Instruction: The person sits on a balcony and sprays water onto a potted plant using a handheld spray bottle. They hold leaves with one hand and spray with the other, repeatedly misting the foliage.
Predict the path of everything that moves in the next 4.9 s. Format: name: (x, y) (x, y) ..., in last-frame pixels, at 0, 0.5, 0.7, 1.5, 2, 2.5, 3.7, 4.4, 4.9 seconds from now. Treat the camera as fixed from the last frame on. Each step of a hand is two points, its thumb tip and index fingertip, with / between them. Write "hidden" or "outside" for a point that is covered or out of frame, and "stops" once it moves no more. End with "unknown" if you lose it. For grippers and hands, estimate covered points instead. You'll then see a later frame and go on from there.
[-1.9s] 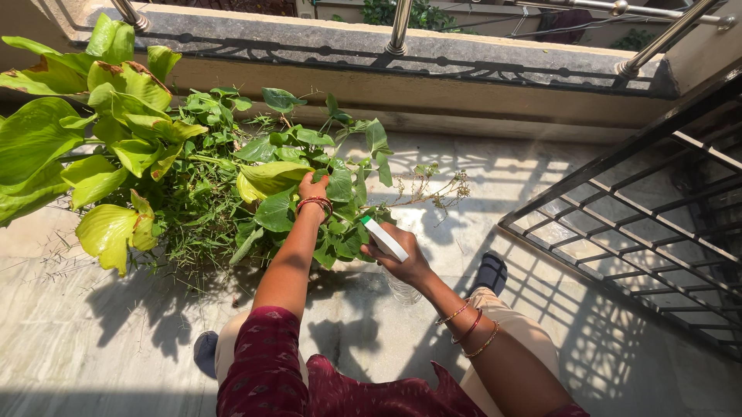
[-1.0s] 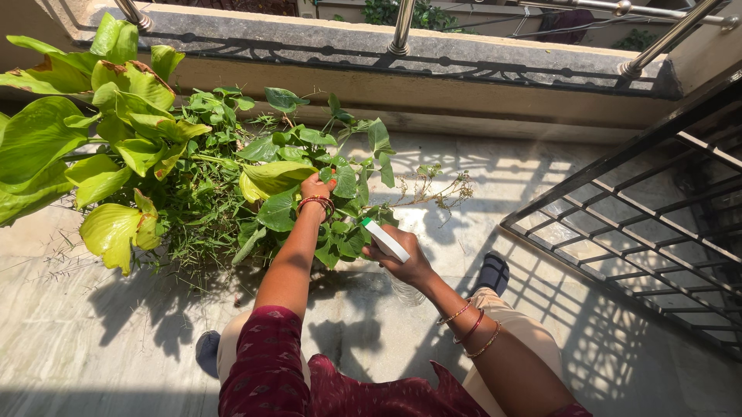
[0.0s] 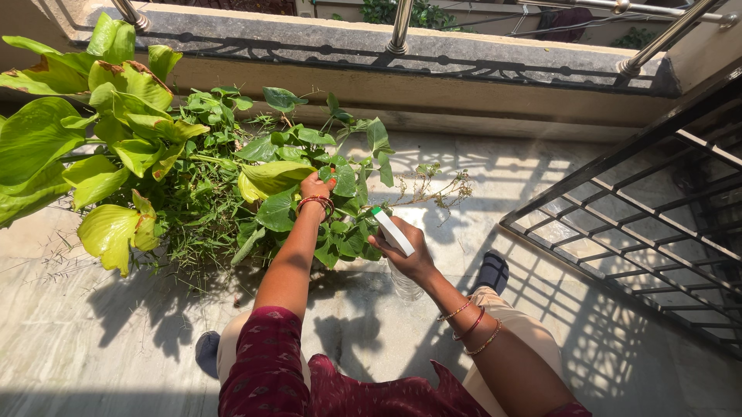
left hand: (335, 181)/(331, 172) (336, 181)/(332, 171) (335, 180)/(331, 171) (339, 179)/(332, 169) (358, 182)/(345, 177) (387, 184)/(385, 167) (344, 186)/(338, 170) stops

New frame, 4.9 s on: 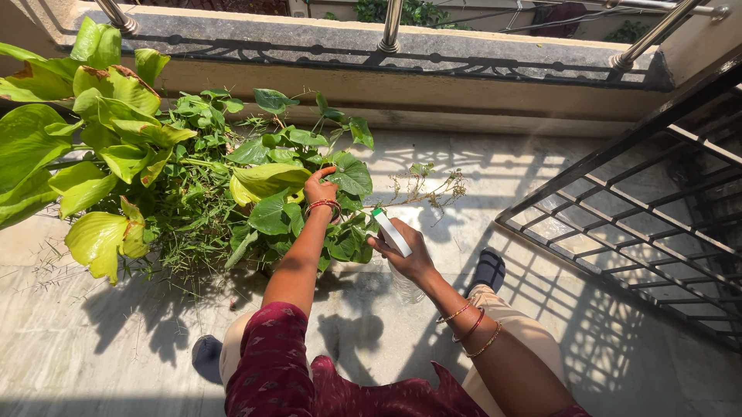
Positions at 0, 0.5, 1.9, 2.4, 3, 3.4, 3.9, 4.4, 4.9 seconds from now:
left hand: (337, 187)/(334, 170) (337, 187)/(334, 169) (339, 187)/(335, 167) (340, 186)/(335, 166) (345, 184)/(347, 169) (352, 179)/(353, 171) (353, 192)/(361, 156) (353, 179)/(349, 177) (337, 185)/(341, 181)

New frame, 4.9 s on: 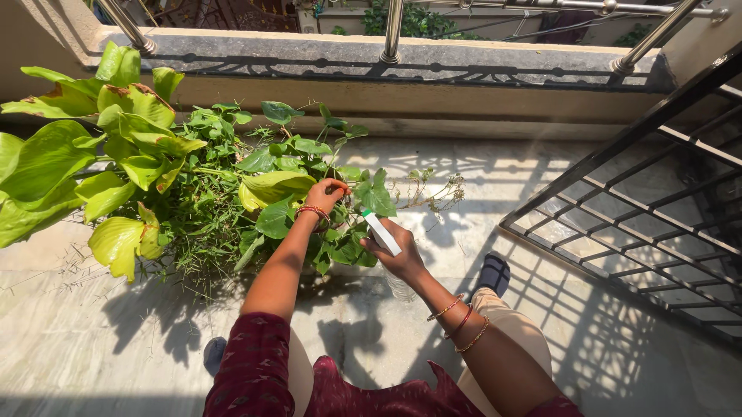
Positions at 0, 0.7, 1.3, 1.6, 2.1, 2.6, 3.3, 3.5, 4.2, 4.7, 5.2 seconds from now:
left hand: (343, 190)/(347, 186) (386, 199)/(393, 188) (332, 200)/(325, 186) (343, 205)/(344, 177) (349, 199)/(348, 174) (347, 203)/(354, 174) (350, 202)/(351, 167) (353, 203)/(346, 163) (345, 197)/(348, 169) (345, 194)/(338, 165) (344, 195)/(340, 165)

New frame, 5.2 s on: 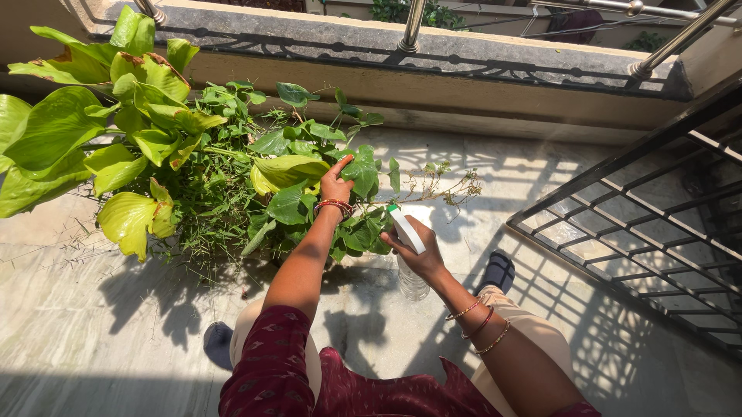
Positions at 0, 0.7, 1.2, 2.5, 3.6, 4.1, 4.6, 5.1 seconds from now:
clear spray bottle with white and green nozzle: (410, 246) (412, 239) (412, 239) (410, 242) (395, 250) (398, 248) stops
left hand: (354, 185)/(351, 154) (355, 189)/(357, 159) (356, 189)/(358, 158) (323, 175)/(338, 163) (347, 193)/(350, 187) (343, 178)/(340, 172) stops
right hand: (382, 237)/(393, 237) (385, 229)/(393, 226) (385, 229)/(393, 226) (383, 233)/(392, 233) (370, 247)/(382, 245) stops

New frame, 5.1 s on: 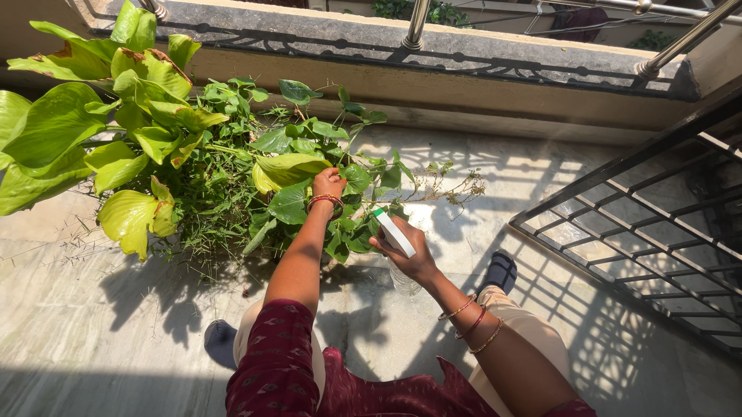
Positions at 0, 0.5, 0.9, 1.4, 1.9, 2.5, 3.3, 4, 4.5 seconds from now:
left hand: (347, 180)/(339, 167) (346, 179)/(338, 166) (346, 180)/(338, 167) (347, 177)/(350, 163) (334, 194)/(321, 180) (336, 183)/(325, 171) (339, 195)/(335, 172) (333, 191)/(329, 168) (337, 178)/(327, 159)

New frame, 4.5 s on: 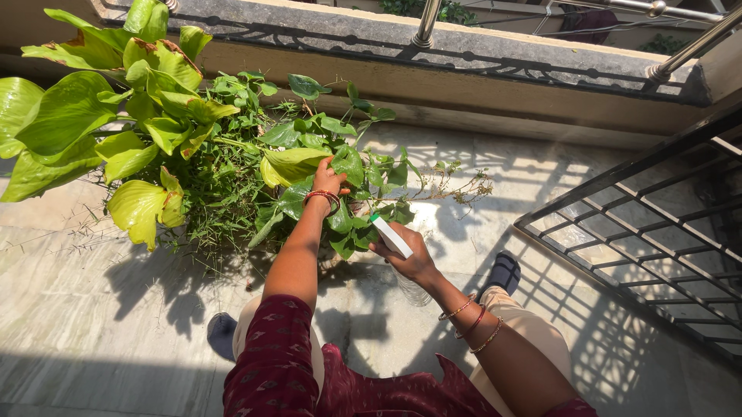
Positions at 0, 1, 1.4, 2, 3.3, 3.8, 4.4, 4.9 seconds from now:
left hand: (344, 175)/(334, 156) (348, 186)/(348, 179) (337, 200)/(341, 183) (344, 198)/(342, 191) (323, 200)/(328, 187) (326, 214)/(329, 198) (324, 202)/(340, 191) (325, 202)/(341, 190)
right hand: (370, 247)/(382, 244) (375, 244)/(388, 241) (372, 251)/(384, 247) (370, 259)/(384, 255) (367, 256)/(379, 248) (369, 252)/(380, 244) (366, 256)/(379, 252) (363, 263)/(377, 256)

